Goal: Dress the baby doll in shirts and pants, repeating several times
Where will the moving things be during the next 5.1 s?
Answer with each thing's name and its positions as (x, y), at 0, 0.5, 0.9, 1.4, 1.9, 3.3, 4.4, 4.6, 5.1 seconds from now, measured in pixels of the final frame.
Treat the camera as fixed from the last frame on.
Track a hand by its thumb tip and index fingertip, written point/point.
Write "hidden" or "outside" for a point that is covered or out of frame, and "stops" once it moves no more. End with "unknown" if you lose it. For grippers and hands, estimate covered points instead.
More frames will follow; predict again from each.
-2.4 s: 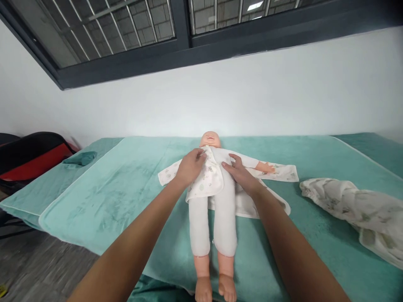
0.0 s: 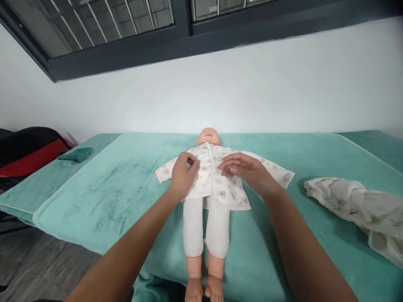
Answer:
white patterned baby shirt: (214, 174) (203, 177) (209, 177) (214, 175) (213, 158) stops
white patterned baby pants: (360, 210) (360, 210) (360, 210) (360, 210) (360, 210) (368, 232) outside hidden hidden
left hand: (197, 163)/(196, 163) (187, 200)/(188, 209) (167, 179)/(169, 170) (154, 173)/(160, 167) (153, 177)/(157, 168) (187, 218)/(191, 208) (91, 273)/(109, 230) unknown
right hand: (231, 169)/(224, 162) (210, 173)/(207, 163) (252, 180)/(254, 173) (261, 181)/(262, 168) (265, 208)/(264, 196) (348, 219)/(343, 216) unknown

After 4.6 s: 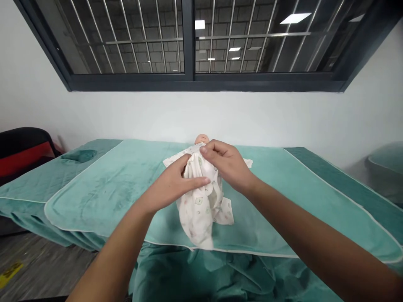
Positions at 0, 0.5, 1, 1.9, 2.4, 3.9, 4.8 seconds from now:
white patterned baby pants: (201, 197) (201, 200) (200, 210) (197, 222) (204, 226) (207, 193) (205, 180)
left hand: (208, 181)/(205, 170) (215, 175)/(207, 188) (211, 186)/(213, 182) (203, 197)/(205, 191) (212, 202)/(212, 198) (207, 165)/(208, 168) (204, 158)/(203, 160)
right hand: (202, 148)/(209, 161) (205, 152)/(202, 160) (211, 157)/(203, 159) (208, 209)/(202, 201) (220, 203)/(219, 204) (223, 172)/(221, 168) (207, 159)/(204, 159)

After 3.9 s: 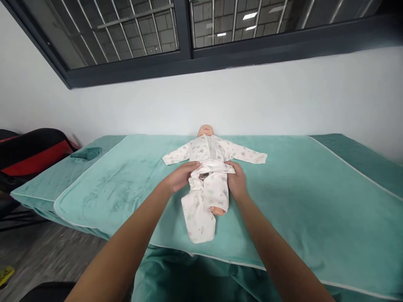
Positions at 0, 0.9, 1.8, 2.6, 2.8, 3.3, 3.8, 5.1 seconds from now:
white patterned baby pants: (205, 199) (201, 187) (201, 196) (200, 216) (200, 216) (197, 210) (195, 196) (197, 195)
left hand: (203, 167)/(206, 169) (201, 157)/(201, 158) (197, 171)/(200, 173) (178, 214)/(178, 213) (178, 214)/(177, 210) (181, 195)/(180, 193) (184, 172)/(183, 169) (177, 158)/(177, 159)
right hand: (227, 171)/(224, 166) (204, 158)/(202, 157) (198, 179)/(195, 177) (190, 198)/(202, 197) (189, 199)/(200, 198) (189, 192)/(198, 190) (196, 179)/(195, 179) (228, 153)/(228, 159)

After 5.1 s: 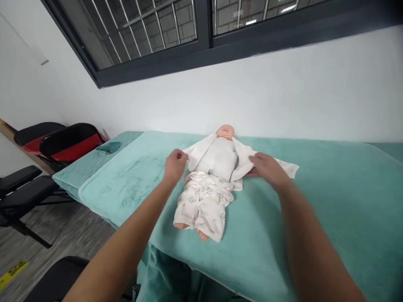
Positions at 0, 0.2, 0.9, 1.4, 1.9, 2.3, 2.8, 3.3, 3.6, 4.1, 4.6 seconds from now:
baby doll: (214, 170) (214, 170) (214, 170) (214, 170) (214, 170) (214, 170) (214, 170) (214, 170) (214, 170) (214, 170) (212, 160)
white patterned baby pants: (203, 203) (203, 203) (203, 209) (203, 210) (200, 202) (205, 197) (207, 195) (217, 190) (221, 191) (218, 193) (215, 192)
left hand: (186, 160)/(186, 161) (172, 168)/(172, 170) (190, 188)/(192, 184) (190, 188)/(192, 188) (196, 167)/(195, 167) (197, 167)/(196, 168) (205, 149)/(204, 151) (208, 147)/(208, 149) (205, 145)/(204, 150) (201, 152)/(200, 157) unknown

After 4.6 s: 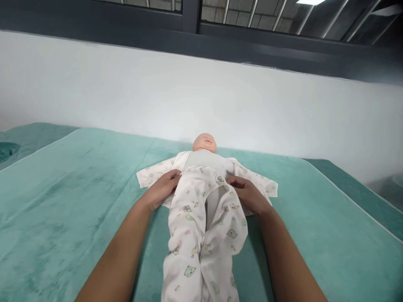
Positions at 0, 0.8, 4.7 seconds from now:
right hand: (225, 189)/(227, 189) (225, 191)/(231, 189) (219, 184)/(215, 172)

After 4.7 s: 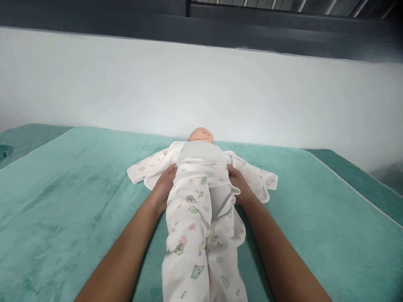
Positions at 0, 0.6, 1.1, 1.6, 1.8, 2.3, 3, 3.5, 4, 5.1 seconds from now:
white patterned baby pants: (201, 226) (201, 225) (202, 226) (206, 222) (206, 223) (204, 219) (199, 212) stops
left hand: (187, 167)/(187, 171) (180, 168)/(179, 170) (182, 164)/(184, 160) (175, 154)/(178, 160) (183, 156)/(184, 161) (183, 157)/(176, 165) (172, 176)/(175, 172) (172, 212)/(177, 205) (175, 214)/(182, 204) (153, 228)/(165, 220)
right hand: (216, 178)/(212, 166) (217, 174)/(213, 169) (224, 175)/(218, 161) (221, 160)/(217, 162) (219, 163)/(218, 160) (211, 149)/(212, 150) (220, 181)/(217, 171) (221, 217)/(206, 204) unknown

